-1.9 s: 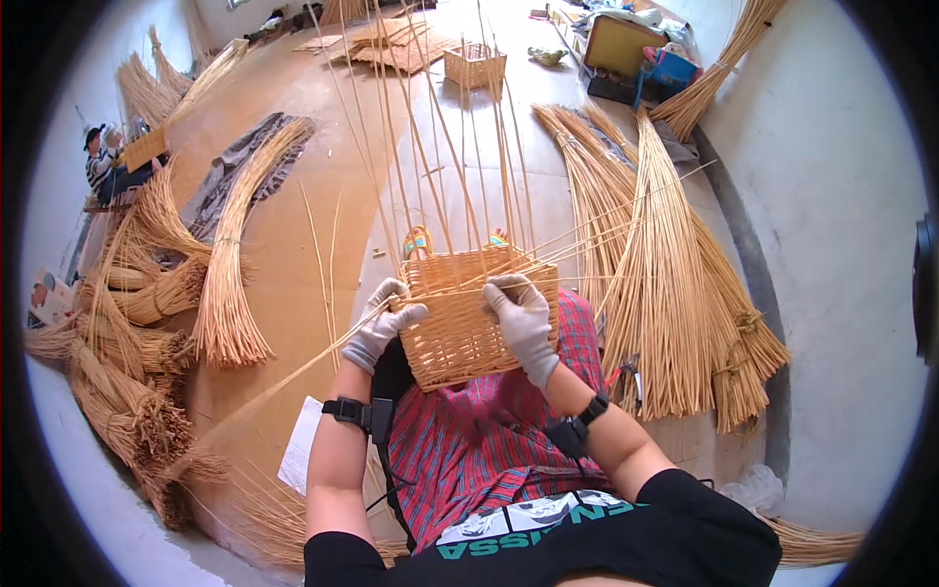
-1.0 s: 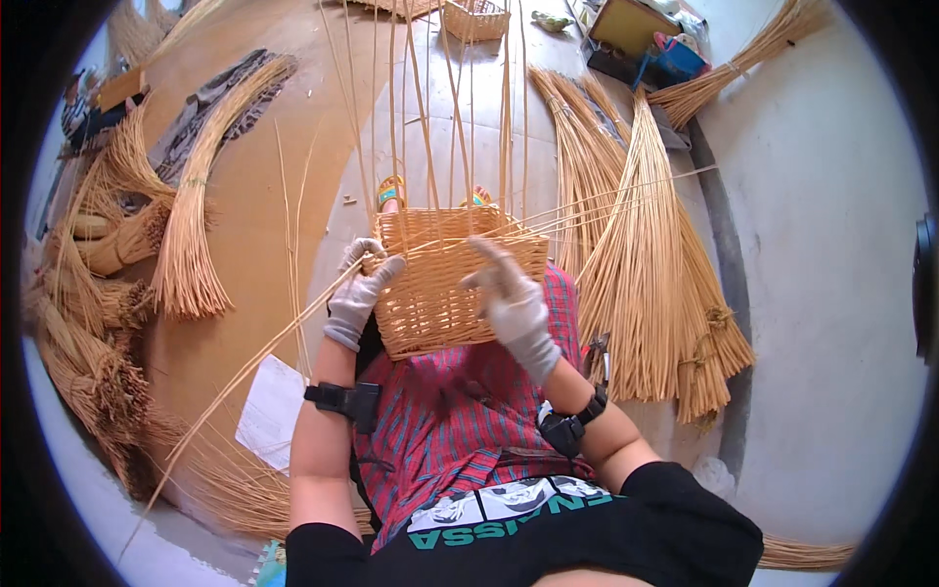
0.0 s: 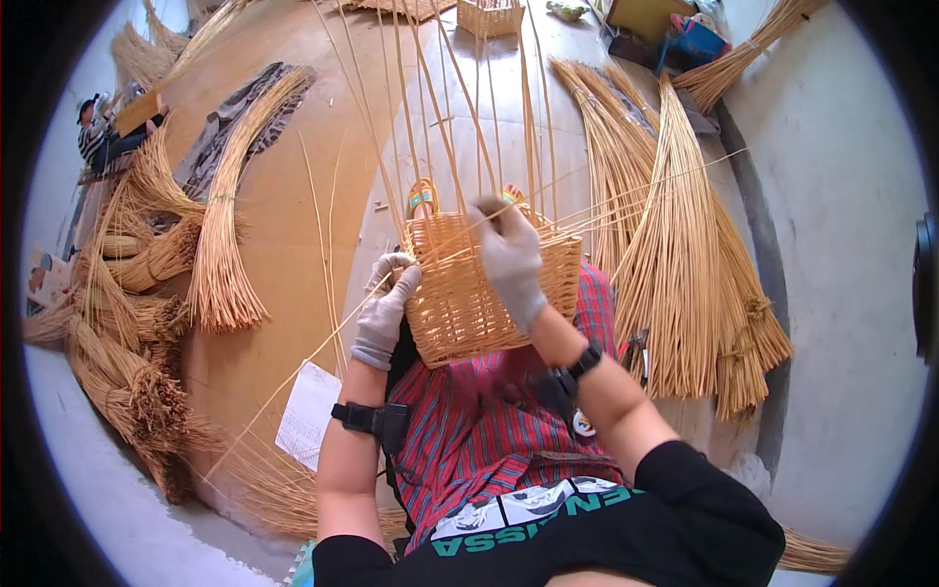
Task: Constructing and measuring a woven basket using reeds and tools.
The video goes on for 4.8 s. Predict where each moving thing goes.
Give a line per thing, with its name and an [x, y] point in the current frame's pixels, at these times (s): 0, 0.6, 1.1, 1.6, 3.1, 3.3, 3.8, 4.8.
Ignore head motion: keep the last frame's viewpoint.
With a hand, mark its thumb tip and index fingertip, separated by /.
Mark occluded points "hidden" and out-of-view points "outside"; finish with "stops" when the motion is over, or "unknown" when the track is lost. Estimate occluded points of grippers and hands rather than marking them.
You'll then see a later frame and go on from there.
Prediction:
woven reed basket with upright stakes: [477, 293] [477, 288] [488, 292] [493, 282] [433, 285] [458, 285] [478, 280] [474, 265]
red-handled pruning shears: [635, 348] [635, 348] [635, 348] [635, 348] [627, 340] [626, 350] [642, 361] [532, 272]
bunch of thin reed ends: [337, 332] [339, 323] [339, 323] [339, 323] [339, 323] [339, 323] [339, 323] [512, 375]
left hand: [414, 272]/[411, 266] [414, 280]/[402, 277] [470, 297]/[452, 247] [370, 300]/[385, 283] [365, 266]/[394, 241] [412, 270]/[421, 241] [500, 235]/[499, 202] [510, 345]/[530, 328]
right hand: [464, 217]/[467, 208] [479, 247]/[483, 219] [465, 197]/[451, 164] [368, 353]/[331, 308] [628, 354]/[631, 343] [636, 361]/[637, 362] [631, 362]/[628, 359] [528, 305]/[560, 255]

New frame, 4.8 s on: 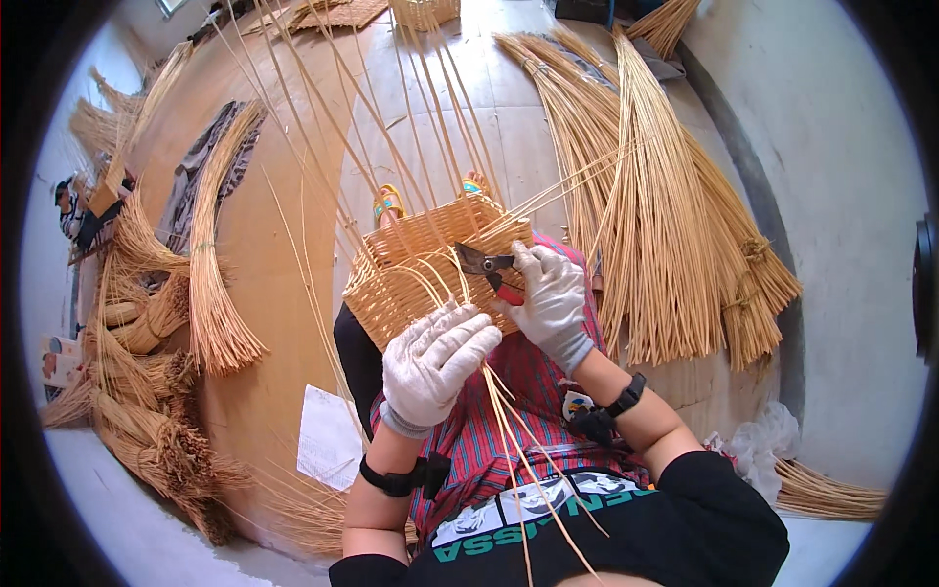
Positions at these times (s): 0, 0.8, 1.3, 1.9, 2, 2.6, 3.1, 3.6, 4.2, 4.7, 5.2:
red-handled pruning shears: [491, 271] [459, 282] [471, 322] [485, 186] [478, 197] [462, 198] [478, 197] [505, 189] [526, 187] [620, 220] [637, 262]
bunch of thin reed ends: [491, 379] [431, 417] [434, 372] [559, 181] hidden hidden hidden hidden hidden [491, 326] [327, 496]
bunch of thin reed ends: [565, 186] [565, 186] [565, 186] [528, 198] [526, 201] [508, 209] [524, 212] [541, 205] [551, 192] [483, 294] [327, 496]
left hand: [476, 354]/[491, 335] [431, 395]/[443, 375] [456, 371]/[467, 342] [577, 204]/[573, 165] [571, 199]/[566, 165] [548, 184]/[536, 171] [554, 195]/[545, 177] [576, 193]/[573, 192] [592, 193]/[595, 180] [533, 327]/[542, 316] [290, 469]/[286, 470]
right hand: [501, 302]/[522, 245] [474, 309]/[485, 255] [492, 336]/[483, 300] [503, 151]/[487, 158] [494, 157]/[480, 167] [477, 169]/[459, 177] [481, 181]/[454, 184] [527, 155]/[517, 153] [542, 154]/[533, 152] [632, 234]/[632, 219] [601, 255]/[604, 228]

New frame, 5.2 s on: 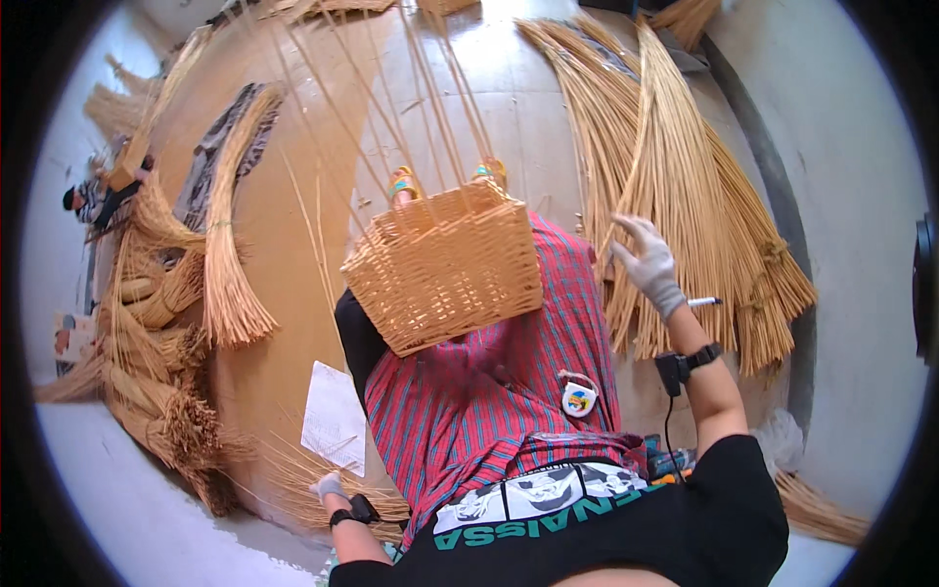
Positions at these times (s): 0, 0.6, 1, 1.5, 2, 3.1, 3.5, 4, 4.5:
woven reed basket with upright stakes: [445, 267] [445, 267] [445, 267] [445, 267] [445, 267] [455, 268] [455, 266] [461, 252] [417, 184]
red-handled pruning shears: [665, 269] [684, 320] stops
measuring tape strip: hidden [534, 391] [497, 365] [454, 221] [449, 226] [541, 416] stops
left hand: [292, 437]/[288, 438] [489, 367]/[499, 360] [488, 358]/[492, 353] [337, 261]/[341, 272] [336, 263]/[337, 274] [372, 274]/[363, 245] [380, 282]/[374, 246] [387, 314]/[372, 289] [400, 266]/[394, 254]
right hand: [616, 246]/[621, 219] [553, 387]/[551, 368] [496, 379]/[476, 331] [555, 184]/[564, 178] [553, 194]/[561, 186] [530, 242]/[527, 194] [524, 243]/[519, 206] [645, 277]/[665, 253] [598, 425]/[598, 422]

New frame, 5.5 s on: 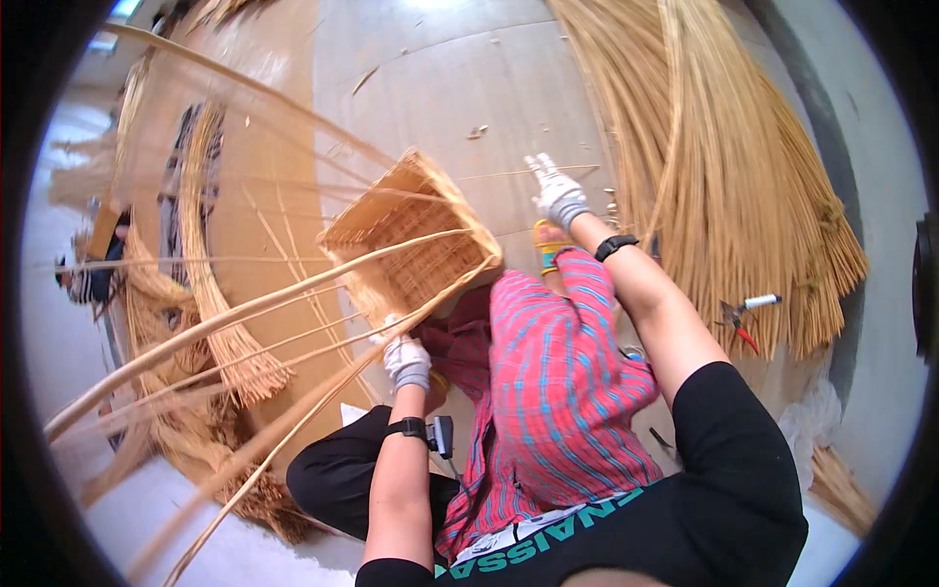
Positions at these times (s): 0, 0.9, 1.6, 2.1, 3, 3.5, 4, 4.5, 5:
woven reed basket with upright stakes: [411, 247] [420, 271] [420, 271] [420, 271] [420, 271] [420, 271] [420, 271] [401, 253] [430, 262]
single short reed: [521, 172] [844, 437] hidden hidden hidden hidden hidden hidden hidden
orange utility knife: [707, 481] [707, 481] [707, 481] [716, 486] [760, 545] [760, 545] hidden hidden hidden
teal cordless drill: [706, 455] [706, 455] [706, 455] [706, 455] [711, 446] [750, 473] [637, 565] [550, 354] [516, 370]
left hand: [419, 336]/[394, 319] [570, 443]/[561, 389] [240, 504]/[239, 442] [244, 487]/[239, 432] [372, 403]/[369, 370] [658, 507]/[685, 478] [619, 543]/[637, 456] [491, 284]/[474, 247] [487, 308]/[485, 303]
right hand: [545, 194]/[535, 156] [802, 452]/[764, 457] [742, 414]/[770, 413] [707, 449]/[712, 449] [706, 433]/[720, 444] [735, 465]/[750, 439] [652, 483]/[653, 418] [572, 351]/[582, 351] [544, 371]/[548, 340]

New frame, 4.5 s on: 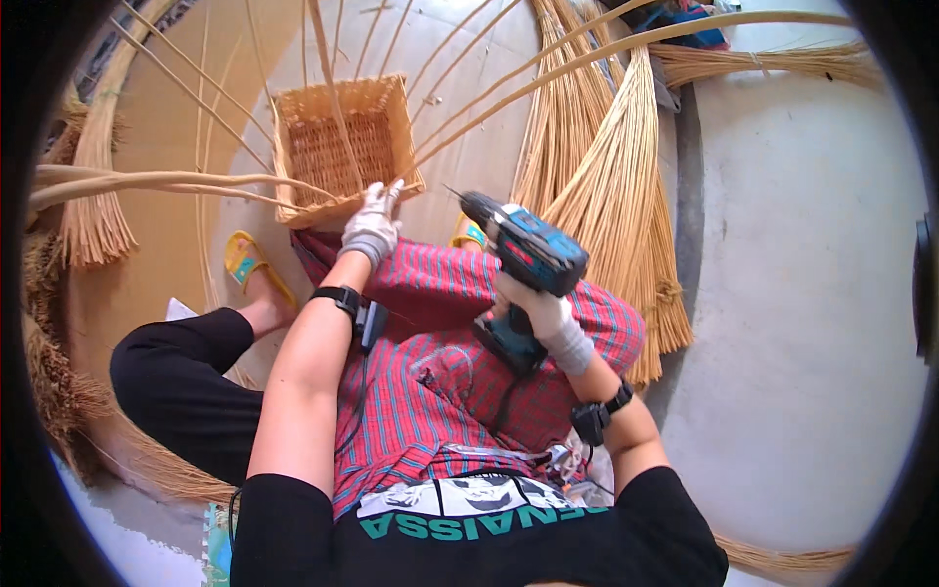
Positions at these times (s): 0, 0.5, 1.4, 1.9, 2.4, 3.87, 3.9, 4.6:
woven reed basket with upright stakes: [345, 150] [364, 173] [370, 173] [368, 174] [372, 176] [368, 200] [345, 175] [416, 176]
teal cordless drill: [528, 257] [470, 270] [473, 265] [459, 256] [456, 259] [478, 205] [457, 172] [458, 280]
left hand: [404, 223]/[409, 183] [388, 243]/[384, 240] [411, 234]/[402, 243] [418, 236]/[404, 241] [426, 239]/[413, 244] [357, 226]/[352, 223] [356, 231]/[347, 229] [413, 242]/[392, 237]
right hand: [504, 285]/[506, 292] [463, 300]/[468, 278] [480, 292]/[475, 263] [482, 284]/[472, 258] [486, 286]/[478, 262] [468, 245]/[479, 223] [467, 238]/[476, 217] [465, 306]/[469, 283]

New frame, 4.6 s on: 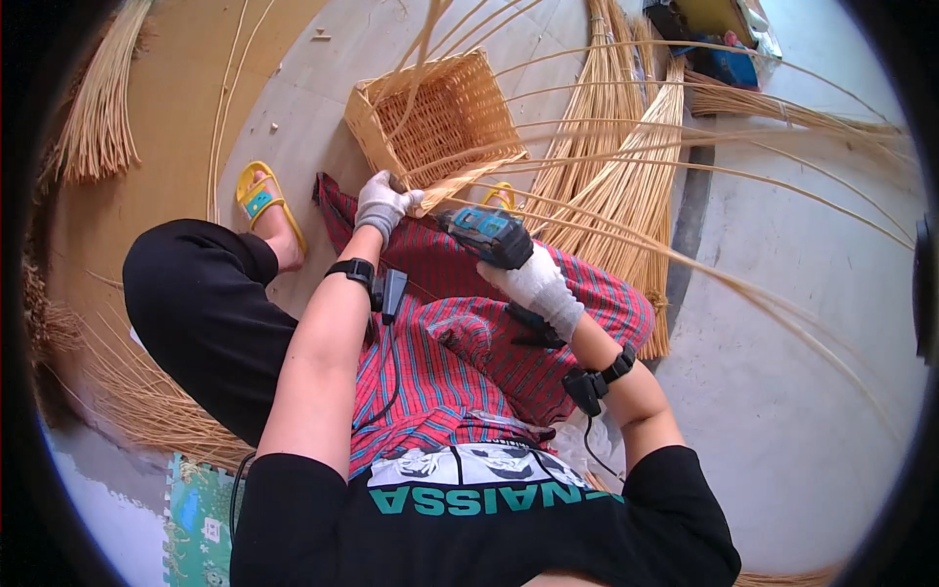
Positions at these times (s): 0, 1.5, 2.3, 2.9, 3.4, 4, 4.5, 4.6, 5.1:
woven reed basket with upright stakes: [437, 129] [448, 144] [479, 138] [469, 157] [457, 167] [459, 166] [464, 168] [457, 167] [452, 170]
teal cordless drill: [491, 239] [492, 242] [581, 278] [522, 293] [508, 271] [507, 267] [507, 272] stops
left hand: [421, 197]/[399, 189] [441, 207]/[417, 204] [421, 205]/[429, 208] [426, 215]/[405, 214] [439, 224]/[414, 214] [444, 224]/[419, 220] stops
right hand: [480, 269]/[484, 247] [484, 264]/[479, 239] [558, 315]/[556, 279] [507, 323]/[514, 293] [496, 303]/[498, 274] [495, 297]/[496, 268] [495, 296]/[494, 271] [491, 299]/[490, 273] [501, 301]/[502, 272]

